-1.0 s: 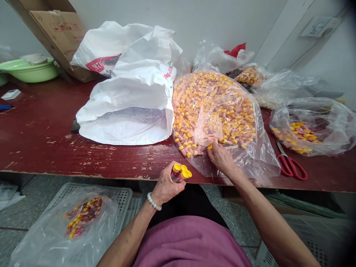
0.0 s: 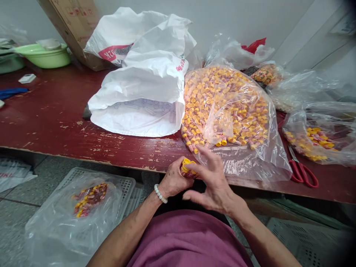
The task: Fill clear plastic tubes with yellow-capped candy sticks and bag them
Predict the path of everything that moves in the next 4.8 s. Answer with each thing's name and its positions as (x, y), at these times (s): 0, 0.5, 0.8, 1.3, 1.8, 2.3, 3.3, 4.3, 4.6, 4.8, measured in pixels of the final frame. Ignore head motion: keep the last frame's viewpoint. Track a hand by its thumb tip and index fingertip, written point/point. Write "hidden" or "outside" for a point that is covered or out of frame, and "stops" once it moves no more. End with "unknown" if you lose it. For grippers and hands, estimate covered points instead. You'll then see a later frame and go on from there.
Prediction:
bunch of clear tubes with yellow-capped candy sticks: (187, 167) (158, 172) (135, 186) (80, 208) hidden hidden hidden hidden hidden hidden
bunch of clear tubes with yellow-capped candy sticks: hidden hidden hidden hidden hidden hidden (153, 121) (133, 121) (134, 128) (140, 127)
left hand: (192, 181)/(192, 170) (172, 184)/(170, 177) (149, 191)/(146, 186) (84, 196)/(89, 199) (72, 194)/(63, 194) (147, 116)/(155, 107) (143, 126)/(149, 122) (140, 122)/(140, 117) (143, 126)/(144, 123) (146, 127)/(146, 123)
right hand: (184, 195)/(187, 164) (163, 198)/(161, 160) (141, 200)/(132, 174) (147, 183)/(138, 170) (151, 176)/(142, 167) (163, 151)/(157, 146) (165, 127)/(157, 125) (155, 116)/(153, 118) (152, 119)/(151, 115) (147, 122)/(148, 119)

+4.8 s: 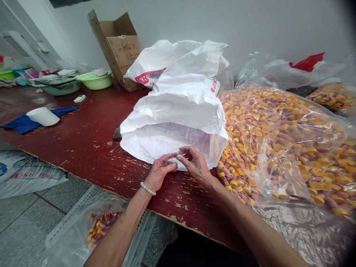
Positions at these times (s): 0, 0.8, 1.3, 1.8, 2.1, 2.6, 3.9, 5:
bunch of clear tubes with yellow-capped candy sticks: (170, 160) (159, 164) (164, 160) (172, 171) (178, 171) (181, 177) (203, 199) (231, 228)
left hand: (178, 163)/(177, 154) (160, 159)/(167, 150) (172, 162)/(171, 153) (181, 175)/(179, 166) (189, 179)/(184, 161) (192, 183)/(186, 166) (222, 212)/(210, 188) (247, 248)/(237, 218)
right hand: (179, 156)/(180, 151) (188, 140)/(191, 136) (188, 151)/(188, 145) (181, 164)/(182, 166) (183, 162)/(183, 163) (206, 162)/(203, 162) (286, 192)/(284, 188) (286, 250)/(267, 233)

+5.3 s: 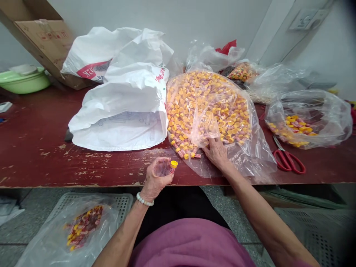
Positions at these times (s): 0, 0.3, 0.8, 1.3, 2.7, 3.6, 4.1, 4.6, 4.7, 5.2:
bunch of clear tubes with yellow-capped candy sticks: (165, 168) (170, 169) (178, 172) (168, 169) (166, 170) (183, 176) (179, 173) stops
yellow-capped candy stick: hidden (214, 148) (184, 169) hidden hidden hidden hidden hidden hidden hidden
yellow-capped candy stick: hidden hidden hidden hidden hidden hidden hidden (201, 163) (203, 158) (184, 164)
left hand: (175, 174)/(169, 161) (178, 176)/(174, 161) (184, 178)/(183, 165) (177, 174)/(171, 163) (172, 177)/(164, 166) (188, 185)/(188, 170) (188, 183)/(185, 171) (186, 183)/(182, 172) (187, 183)/(183, 172) (190, 185)/(190, 169)
right hand: (205, 144)/(207, 139) (209, 147)/(207, 147) (190, 171)/(184, 164) (202, 154)/(199, 153) (196, 151)/(194, 145) (189, 169)/(178, 164) (194, 169)/(179, 164) (203, 163)/(197, 159) (201, 160)/(198, 155) (184, 169)/(185, 166)

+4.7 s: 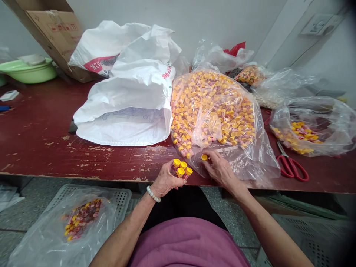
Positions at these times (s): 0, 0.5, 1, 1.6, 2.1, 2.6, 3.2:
bunch of clear tubes with yellow-capped candy sticks: (181, 170) (183, 169) (177, 168) (167, 178) (148, 180) (133, 192) (122, 198)
yellow-capped candy stick: (205, 158) (186, 162) hidden hidden hidden hidden hidden
left hand: (188, 181)/(184, 170) (191, 183)/(191, 168) (188, 180)/(185, 170) (172, 189)/(175, 177) (163, 193)/(162, 180) (144, 194)/(143, 186) (130, 198)/(132, 187)
right hand: (203, 159)/(201, 154) (187, 167)/(187, 165) (177, 179)/(175, 167) (162, 202)/(161, 171) (151, 207)/(141, 175) (138, 208)/(127, 177) (127, 211)/(118, 181)

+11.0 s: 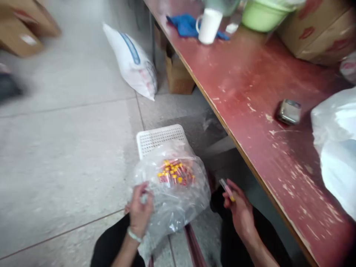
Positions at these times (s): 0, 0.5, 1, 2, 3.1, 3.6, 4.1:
clear plastic bag of filled tubes: (171, 187) (171, 187) (171, 187) (171, 187) (178, 187) (178, 183) (174, 186)
single clear tube with yellow cap: (228, 191) outside hidden hidden hidden hidden hidden

